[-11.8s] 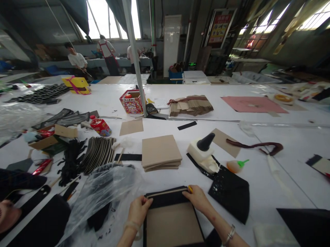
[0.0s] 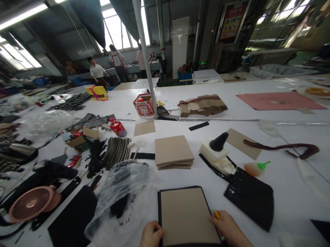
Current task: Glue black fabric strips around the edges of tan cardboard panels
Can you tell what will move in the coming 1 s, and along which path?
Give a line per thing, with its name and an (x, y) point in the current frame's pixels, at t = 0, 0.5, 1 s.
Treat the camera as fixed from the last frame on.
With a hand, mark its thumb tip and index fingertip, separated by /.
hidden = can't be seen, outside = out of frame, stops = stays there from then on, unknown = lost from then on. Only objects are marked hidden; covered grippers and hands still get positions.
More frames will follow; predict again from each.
yellow-handled glue brush: (218, 215) (215, 213) (202, 189)
left hand: (160, 231)/(160, 235) (187, 231)/(183, 212) (195, 236)/(187, 211)
right hand: (209, 216)/(212, 224) (211, 215)/(214, 220) (194, 186)/(200, 194)

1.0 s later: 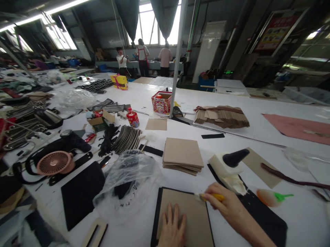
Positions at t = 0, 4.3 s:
yellow-handled glue brush: (211, 198) (221, 216)
left hand: (190, 242)/(186, 215) (169, 202)/(163, 206)
right hand: (204, 193)/(209, 202) (210, 215)/(214, 220)

